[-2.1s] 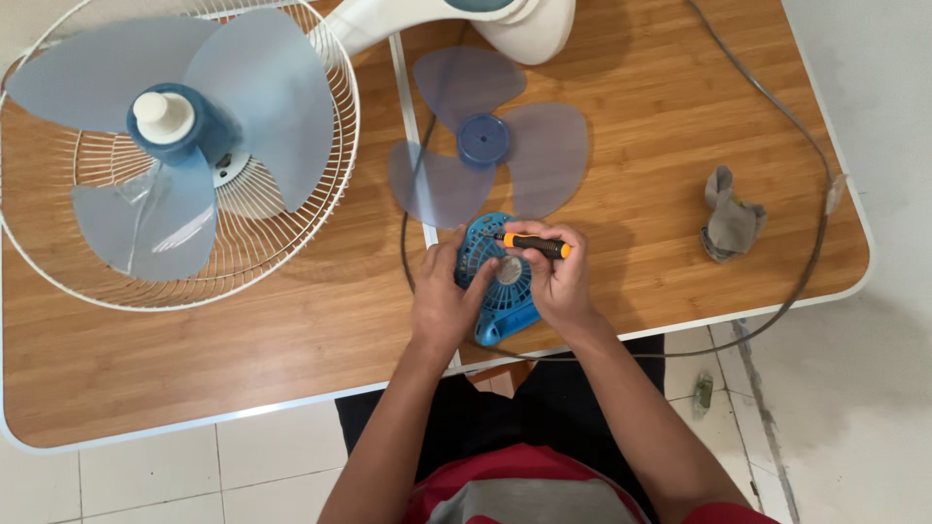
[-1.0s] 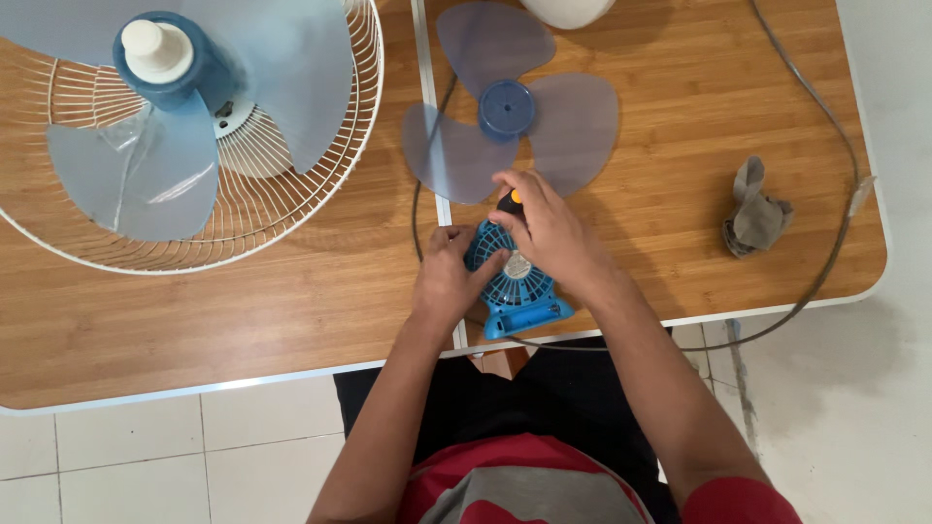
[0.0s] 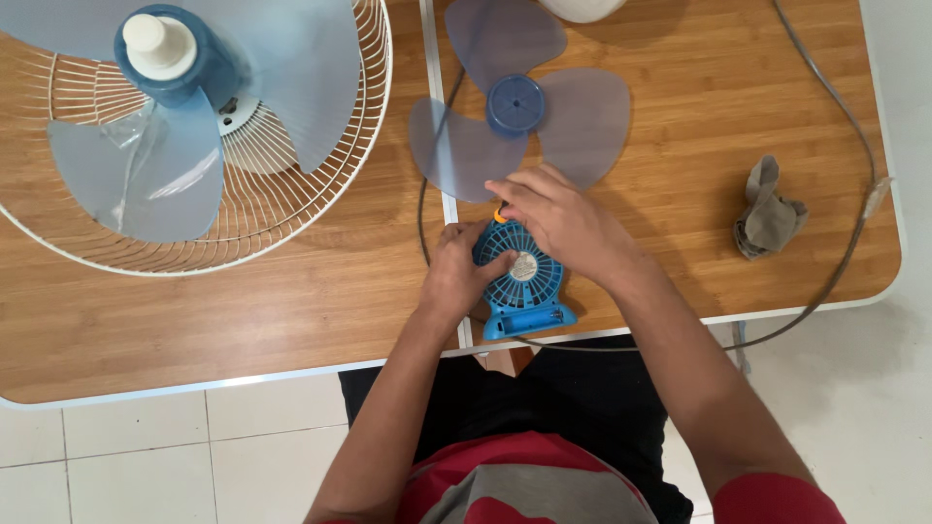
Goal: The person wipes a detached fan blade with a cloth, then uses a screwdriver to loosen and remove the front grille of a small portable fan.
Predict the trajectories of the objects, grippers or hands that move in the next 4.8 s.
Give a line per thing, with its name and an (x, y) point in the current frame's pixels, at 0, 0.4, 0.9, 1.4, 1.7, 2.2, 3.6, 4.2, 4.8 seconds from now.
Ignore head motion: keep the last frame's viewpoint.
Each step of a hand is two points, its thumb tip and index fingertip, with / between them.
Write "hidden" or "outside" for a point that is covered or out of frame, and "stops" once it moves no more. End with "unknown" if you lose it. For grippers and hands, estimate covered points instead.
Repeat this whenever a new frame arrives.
left hand: (516, 258)/(483, 222) (516, 259)/(485, 223) (516, 263)/(486, 223) (517, 263)/(486, 222) (516, 263)/(488, 221) (514, 265)/(486, 221) (521, 263)/(485, 231) (520, 271)/(486, 237) (543, 270)/(484, 241)
right hand: (504, 216)/(489, 183) (511, 206)/(482, 169) (509, 220)/(471, 185) (497, 226)/(508, 194) (498, 217)/(531, 188) (502, 211)/(549, 207) (530, 218)/(522, 198) (484, 230)/(498, 199) (517, 232)/(534, 212)

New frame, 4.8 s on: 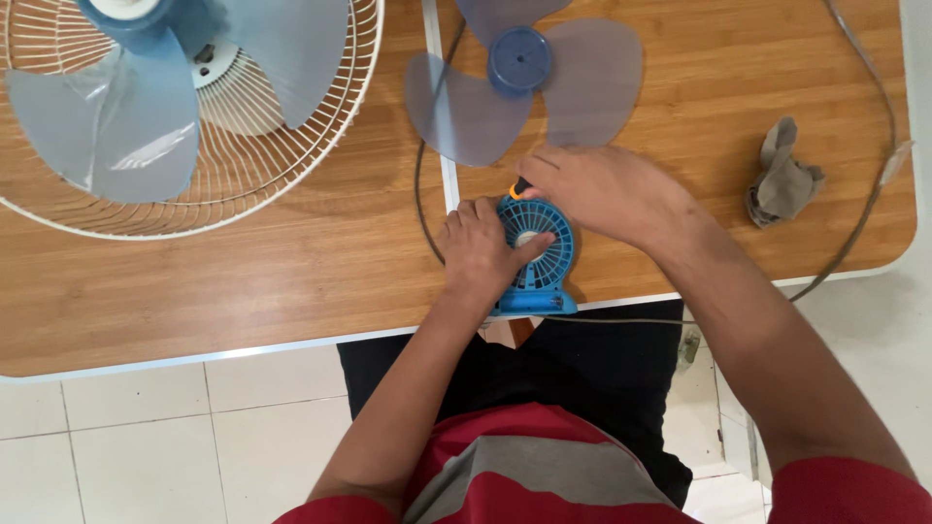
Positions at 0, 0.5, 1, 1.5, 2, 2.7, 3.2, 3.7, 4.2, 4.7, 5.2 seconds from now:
left hand: (551, 242)/(489, 212) (551, 241)/(493, 207) (551, 241)/(492, 210) (551, 239)/(495, 197) (552, 243)/(497, 203) (550, 242)/(497, 200) (549, 239)/(493, 198) (549, 239)/(492, 193) (543, 242)/(491, 198) (541, 240)/(492, 196) (553, 238)/(497, 194)
right hand: (526, 202)/(545, 180) (504, 172)/(559, 177) (503, 188)/(518, 162) (533, 192)/(508, 153) (536, 176)/(505, 121) (514, 197)/(502, 157) (528, 188)/(507, 160) (524, 196)/(500, 170) (494, 187)/(475, 163) (502, 186)/(482, 166) (509, 194)/(498, 173)

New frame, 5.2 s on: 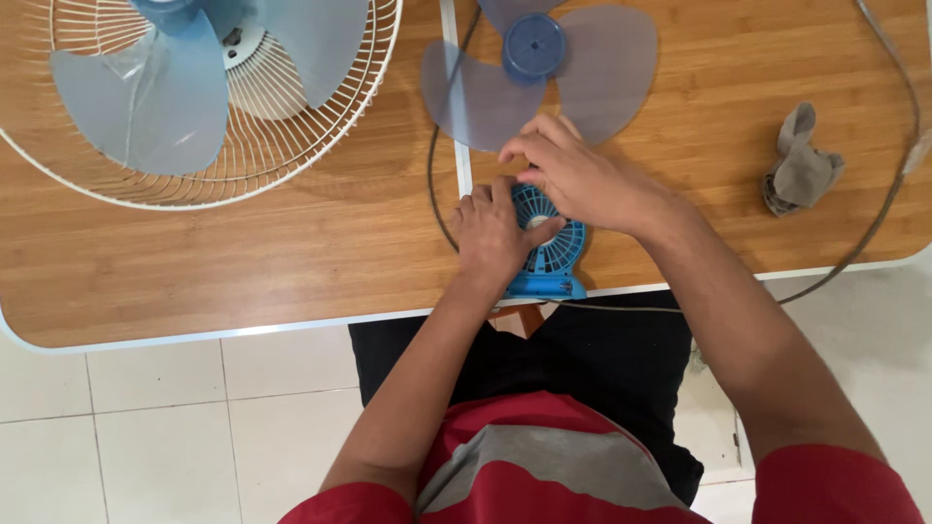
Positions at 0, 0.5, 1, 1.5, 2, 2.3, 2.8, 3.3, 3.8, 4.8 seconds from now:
right hand: (519, 183)/(508, 162) (532, 170)/(508, 145) (525, 158)/(496, 111) (549, 159)/(507, 137) (519, 173)/(488, 138) (506, 155)/(492, 126) (550, 160)/(513, 138) (522, 162)/(498, 101) (511, 179)/(497, 145) (545, 166)/(525, 151)

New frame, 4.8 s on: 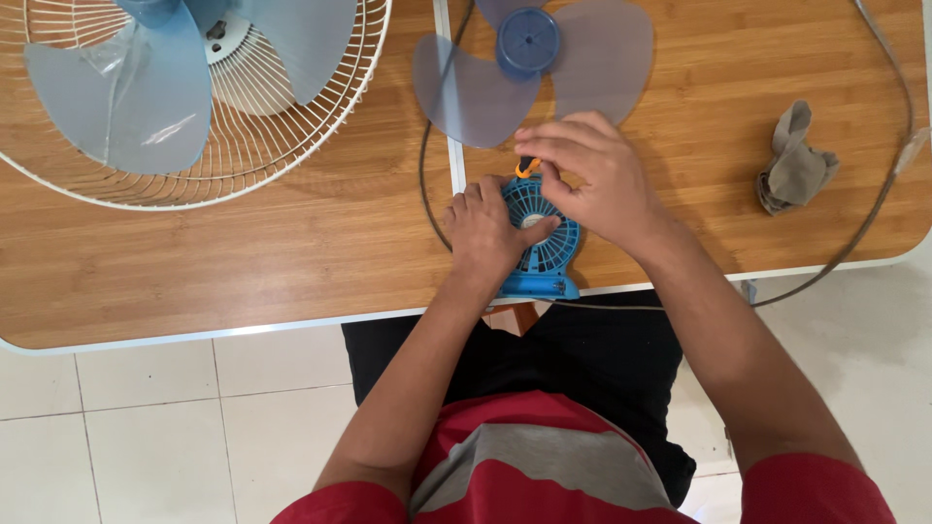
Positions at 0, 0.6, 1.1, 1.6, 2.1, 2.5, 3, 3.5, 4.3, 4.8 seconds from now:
small blue portable fan: (537, 237) (536, 237) (535, 237) (538, 235) (536, 234) (539, 237) (531, 244) (541, 231) (553, 226) (548, 227)
black and orange screwdriver: (526, 166) (530, 166) (527, 169) (546, 164) (590, 168) hidden hidden hidden (693, 172) (694, 182)
left hand: (558, 227)/(502, 182) (556, 228)/(499, 188) (555, 228)/(506, 185) (558, 226)/(503, 184) (556, 226)/(500, 177) (556, 227)/(502, 186) (545, 235)/(499, 183) (553, 227)/(510, 174) (563, 210)/(525, 151) (556, 208)/(517, 152)
right hand: (542, 162)/(522, 148) (523, 182)/(523, 154) (533, 172)/(516, 151) (572, 167)/(537, 147) (569, 166)/(557, 150) (522, 179)/(533, 177) (521, 182)/(528, 182) (620, 171)/(624, 167) (685, 182)/(677, 146) (681, 178)/(699, 163)

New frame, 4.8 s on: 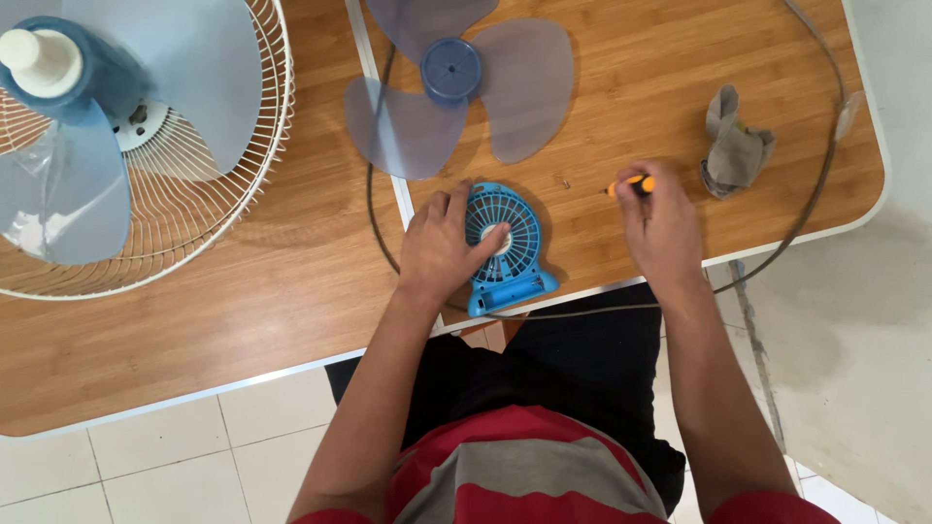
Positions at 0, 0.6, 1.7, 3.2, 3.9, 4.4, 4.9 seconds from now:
black and orange screwdriver: (632, 186) (534, 184) (531, 189) (527, 194) (518, 185) (500, 189) (500, 188)
right hand: (619, 185)/(635, 168) (525, 185)/(542, 163) (521, 191)/(538, 169) (525, 175)/(552, 188) (507, 172)/(533, 175) (494, 183)/(517, 169) (511, 195)/(491, 163)

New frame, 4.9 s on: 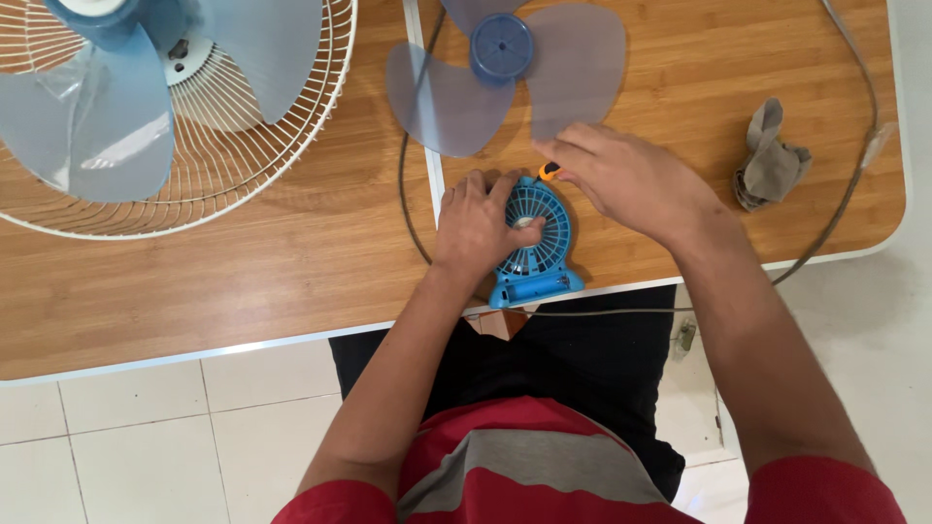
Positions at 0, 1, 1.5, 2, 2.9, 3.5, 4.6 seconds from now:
right hand: (562, 179)/(543, 143) (555, 177)/(555, 151) (547, 180)/(536, 155) (553, 158)/(556, 113) (542, 178)/(552, 157) (564, 177)/(542, 171) (554, 164)/(550, 120)

